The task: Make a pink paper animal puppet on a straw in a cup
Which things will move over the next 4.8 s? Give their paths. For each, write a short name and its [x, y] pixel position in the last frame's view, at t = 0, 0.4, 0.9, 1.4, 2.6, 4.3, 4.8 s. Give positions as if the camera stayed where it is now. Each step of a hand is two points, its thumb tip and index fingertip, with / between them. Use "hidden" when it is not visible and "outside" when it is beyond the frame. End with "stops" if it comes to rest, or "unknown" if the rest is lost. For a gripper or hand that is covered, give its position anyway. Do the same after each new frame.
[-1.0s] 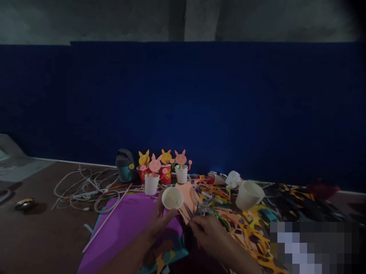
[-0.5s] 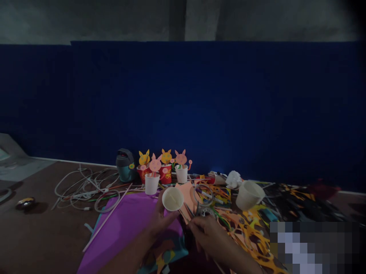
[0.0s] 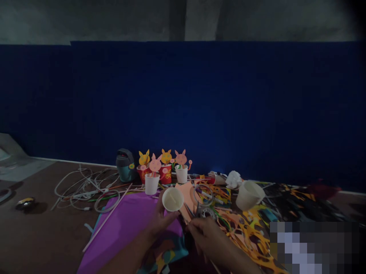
white paper cup: [173, 200] [172, 201] [171, 198] [171, 198] [170, 197] hidden [180, 208]
thin pale straw: [196, 238] [192, 239] [194, 236] [195, 236] [221, 215] stops
left hand: [178, 210]/[173, 191] [178, 212]/[172, 192] [176, 209]/[173, 191] [178, 209]/[174, 191] [175, 202]/[172, 190] unknown
right hand: [189, 224]/[193, 242] [184, 228]/[189, 244] [185, 216]/[183, 229] [187, 215]/[181, 229] [198, 225]/[191, 212] [197, 218]/[184, 206] [197, 221]/[184, 207]

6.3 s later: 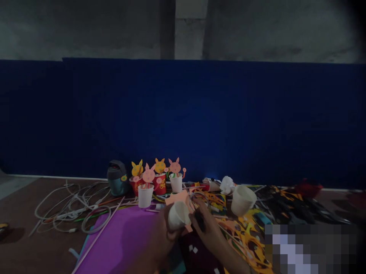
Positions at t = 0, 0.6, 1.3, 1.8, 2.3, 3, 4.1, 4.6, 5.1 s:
white paper cup: hidden [167, 208] [171, 213] [173, 214] [174, 215] [181, 222] [194, 255] [189, 231] [191, 231]
thin pale straw: hidden hidden [199, 235] [201, 242] [198, 244] [202, 251] [222, 198] [202, 209] [202, 210]
black-handled scissors: [198, 215] [184, 243] stops
right hand: [194, 216]/[192, 199] [213, 216]/[207, 211] [193, 226]/[191, 230] [193, 229]/[192, 234] [189, 230]/[190, 234] [190, 225]/[190, 226] [231, 183]/[229, 191] [198, 218]/[196, 215] [199, 218]/[204, 227]

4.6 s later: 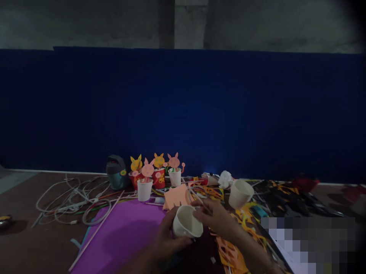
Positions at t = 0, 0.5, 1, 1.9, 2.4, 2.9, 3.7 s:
white paper cup: [187, 223] [189, 222] [188, 223] [182, 216] [184, 216] [183, 214] [184, 218]
thin pale straw: [200, 202] [200, 203] [201, 203] [192, 201] [193, 201] [193, 202] [193, 218]
left hand: [189, 241]/[184, 210] [190, 238]/[184, 210] [190, 234]/[182, 210] [186, 223]/[177, 207] [185, 224]/[181, 209] [183, 221]/[179, 207] [186, 228]/[183, 207]
right hand: [196, 210]/[194, 208] [197, 210]/[201, 219] [194, 208]/[197, 214] [199, 213]/[195, 217] [200, 212]/[195, 216] [199, 213]/[194, 219] [205, 218]/[194, 220]

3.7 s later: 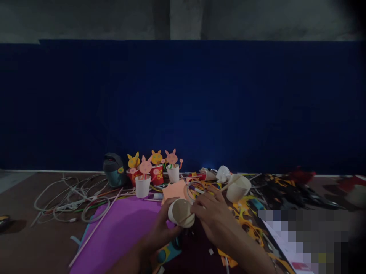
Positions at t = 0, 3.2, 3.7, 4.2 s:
left hand: [183, 223]/[181, 203] [185, 218]/[179, 205] [187, 224]/[181, 210] [186, 223]/[181, 208]
right hand: [201, 212]/[191, 215] [184, 216]/[183, 217] [191, 219]/[190, 227] [188, 218]/[187, 221]

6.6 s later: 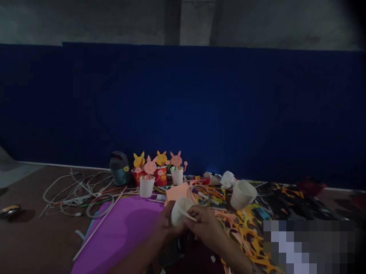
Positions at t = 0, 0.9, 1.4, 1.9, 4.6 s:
white paper cup: [181, 212] [181, 211] [180, 210] hidden [199, 248]
thin pale straw: [189, 215] [189, 214] [188, 212] [188, 211] [202, 224]
right hand: [184, 221]/[187, 223] [183, 219]/[186, 223] [185, 218]/[185, 217] [187, 219]/[185, 221] [195, 197]/[200, 210]

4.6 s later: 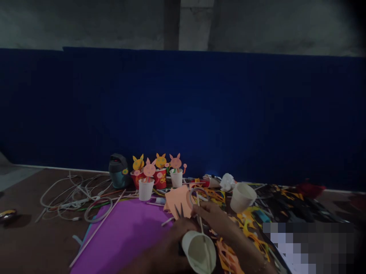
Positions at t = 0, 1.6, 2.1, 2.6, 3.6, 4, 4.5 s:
white paper cup: [199, 252] [161, 184] [154, 215] [153, 222] stops
thin pale straw: [202, 227] [210, 199] stops
peach-pink paper sheet: [178, 202] [178, 202] [177, 203] [178, 222] stops
left hand: [199, 260]/[199, 239] [163, 186]/[162, 180] [156, 225]/[144, 199] [156, 231]/[151, 205] [154, 233]/[153, 207] stops
right hand: [195, 199]/[200, 213] [201, 231]/[194, 224] [184, 202]/[182, 193] [178, 206]/[177, 211] [178, 178]/[185, 176] [174, 183]/[174, 186] [168, 188]/[169, 182]

